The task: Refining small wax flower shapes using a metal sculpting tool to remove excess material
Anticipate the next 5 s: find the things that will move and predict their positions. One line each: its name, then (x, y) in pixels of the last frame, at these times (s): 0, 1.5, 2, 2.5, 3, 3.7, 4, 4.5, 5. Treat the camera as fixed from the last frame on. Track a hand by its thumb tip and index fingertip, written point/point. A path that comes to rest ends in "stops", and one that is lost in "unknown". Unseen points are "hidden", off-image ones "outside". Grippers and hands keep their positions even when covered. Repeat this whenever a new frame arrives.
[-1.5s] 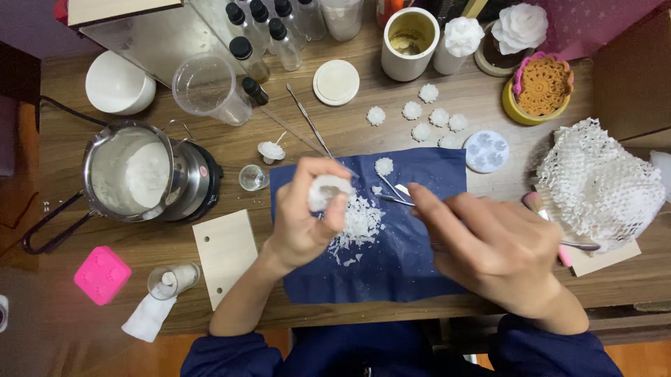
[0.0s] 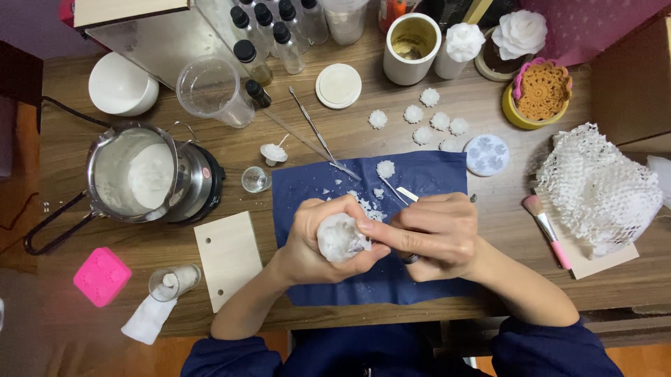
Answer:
hollow white wax flower piece: (341, 238) (344, 249) (320, 249) (298, 213) (305, 184) (316, 207) (316, 216) (334, 222) (344, 222)
double-ended metal sculpting tool: hidden hidden (418, 230) hidden hidden (432, 229) (439, 231) (442, 226) (479, 243)
left hand: (389, 244)/(364, 238) (385, 265)/(365, 252) (348, 294)/(340, 270) (309, 229)/(311, 192) (311, 184)/(334, 157) (322, 199)/(335, 199) (372, 247)/(336, 208) (372, 228)/(360, 216) (371, 224)/(361, 206)
right hand: (399, 237)/(361, 228) (382, 246)/(362, 246) (398, 261)/(369, 255) (413, 248)/(349, 227) (440, 252)/(365, 212) (436, 256)/(365, 223) (406, 235)/(378, 223) (414, 229)/(397, 225) (414, 240)/(393, 213)

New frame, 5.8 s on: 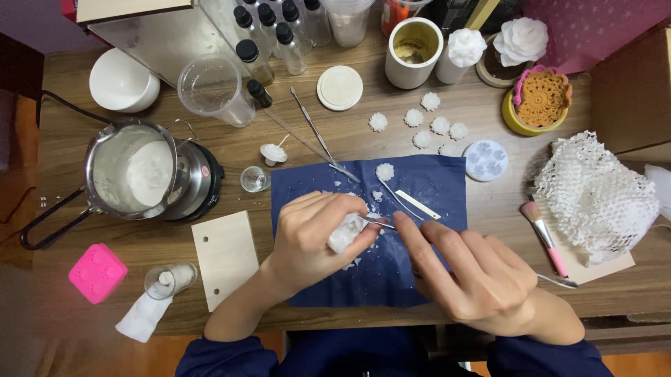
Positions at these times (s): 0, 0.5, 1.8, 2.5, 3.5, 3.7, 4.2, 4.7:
hollow white wax flower piece: (346, 231) (352, 233) (358, 247) (357, 249) (321, 203) (333, 199) (339, 234) (345, 260)
double-ended metal sculpting tool: (469, 251) (465, 265) (459, 247) hidden (455, 246) (446, 244) (418, 248) hidden
left hand: (380, 221)/(362, 216) (385, 214)/(367, 217) (384, 268)/(373, 220) (389, 271)/(383, 223) (345, 217)/(344, 192) (359, 235)/(354, 185) (384, 253)/(366, 233) (380, 255)/(364, 260)
right hand: (422, 263)/(400, 211) (408, 251)/(399, 214) (417, 252)/(374, 231) (384, 245)/(365, 237) (399, 261)/(381, 246) (406, 251)/(393, 243) (386, 251)/(352, 226) (373, 260)/(357, 260)

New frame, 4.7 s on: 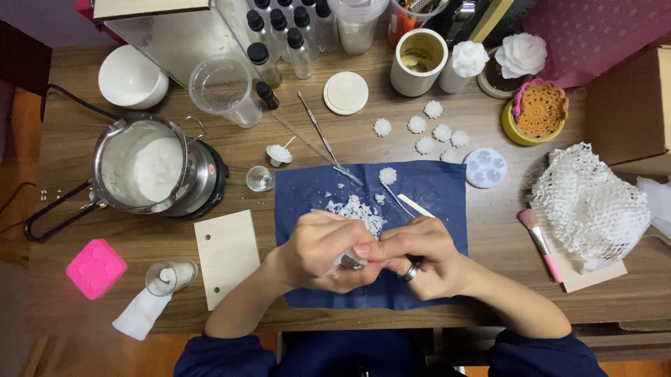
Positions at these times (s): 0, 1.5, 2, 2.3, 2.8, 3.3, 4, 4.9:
hollow white wax flower piece: (351, 258) (346, 209) (351, 231) (353, 244) (355, 246) (355, 247) (362, 240) (339, 209)
double-ended metal sculpting tool: hidden (434, 247) (423, 246) (419, 243) (425, 233) (427, 229) (421, 241) (429, 237)
left hand: (385, 253)/(369, 259) (360, 238)/(359, 180) (391, 268)/(363, 204) (390, 259)/(377, 223) (393, 255)/(378, 232) (387, 240)/(378, 237) (399, 266)/(396, 229) (363, 234)/(345, 190)
right hand: (378, 259)/(362, 258) (404, 252)/(384, 204) (411, 252)/(371, 228) (404, 250)/(367, 245) (402, 242)/(371, 248) (403, 234)/(371, 243) (398, 248)/(384, 234) (404, 241)/(378, 216)

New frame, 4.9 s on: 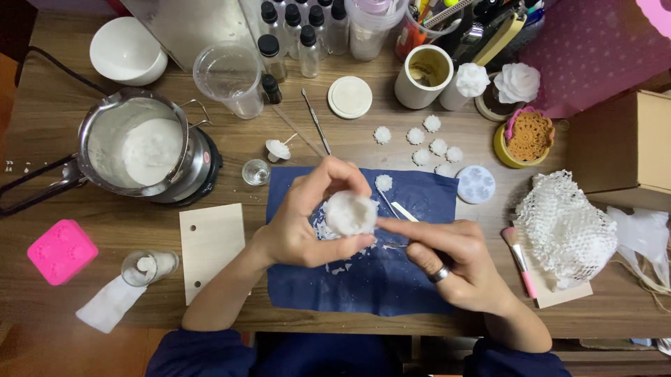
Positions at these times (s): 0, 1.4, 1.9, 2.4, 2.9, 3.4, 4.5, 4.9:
hollow white wax flower piece: (350, 214) (363, 226) (359, 222) (369, 227) (362, 244) (334, 200) (351, 191) (365, 220)
double-ended metal sculpting tool: (432, 248) (441, 249) (444, 242) (433, 248) (436, 255) (443, 258) (438, 253) (434, 247)
left hand: (372, 240)/(358, 195) (364, 264)/(388, 214) (344, 195)/(388, 221) (404, 261)/(372, 206) (384, 265)/(372, 229) (339, 196)/(347, 183) (369, 209)/(382, 168) (394, 271)/(385, 208)
right hand: (408, 251)/(382, 224) (421, 249)/(396, 240) (411, 235)/(391, 222) (417, 255)/(386, 231) (421, 266)/(373, 233) (436, 279)/(376, 239) (406, 258)/(383, 232) (401, 249)/(392, 242)

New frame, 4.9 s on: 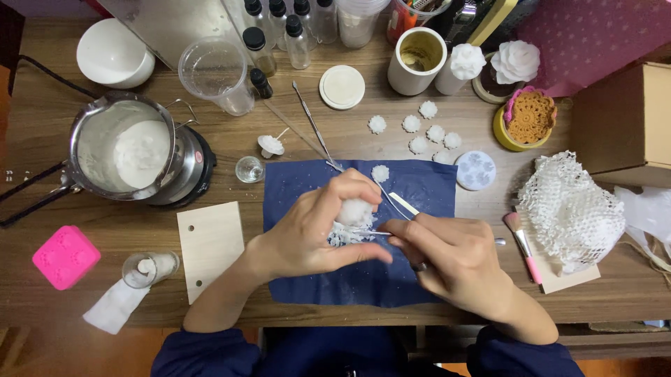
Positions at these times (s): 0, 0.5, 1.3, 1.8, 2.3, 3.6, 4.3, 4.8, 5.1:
hollow white wax flower piece: (354, 213) (354, 214) (352, 225) (348, 229) (345, 220) (346, 214) (342, 235) (341, 235) (338, 231)
double-ended metal sculpting tool: (428, 237) (424, 240) (435, 242) (436, 238) (433, 237) (426, 243) (421, 250) (425, 242) (430, 238)
left hand: (387, 263)/(374, 199) (386, 251)/(369, 198) (391, 256)/(368, 214) (390, 236)/(363, 230) (388, 225)/(360, 227) (389, 263)/(371, 201) (387, 271)/(366, 227) (390, 264)/(362, 233) (394, 249)/(357, 232)
right hand: (393, 240)/(384, 233) (407, 238)/(382, 219) (414, 236)/(388, 224) (410, 245)/(388, 228) (407, 231)/(387, 207) (396, 240)/(386, 230) (397, 255)/(387, 247) (418, 242)/(389, 236) (413, 236)/(392, 225)

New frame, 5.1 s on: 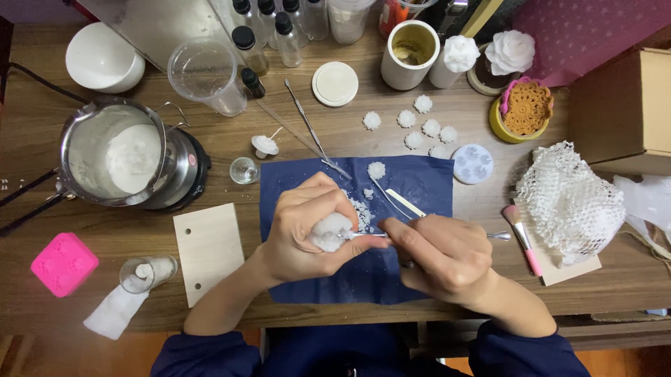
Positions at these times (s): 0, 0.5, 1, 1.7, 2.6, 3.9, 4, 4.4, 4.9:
hollow white wax flower piece: (331, 231) (329, 214) (335, 222) (339, 219) (339, 211) (313, 219) (313, 216) (321, 227) (332, 224)
double-ended metal sculpting tool: (425, 236) (429, 229) (418, 229) (411, 235) (433, 228) (439, 239) (439, 241) (442, 251) (456, 243)
left hand: (389, 248)/(350, 232) (383, 221)/(356, 221) (368, 247)/(349, 203) (381, 245)/(363, 205) (386, 217)/(346, 205) (364, 242)/(363, 213) (361, 235)/(359, 215) (364, 244)/(362, 221) (369, 235)/(341, 207)
right hand: (407, 234)/(386, 223) (410, 225)/(386, 215) (405, 234)/(368, 209) (394, 234)/(369, 217) (393, 228)/(396, 216) (403, 235)/(392, 222) (401, 236)/(391, 223) (399, 258)/(395, 229) (413, 234)/(397, 214)

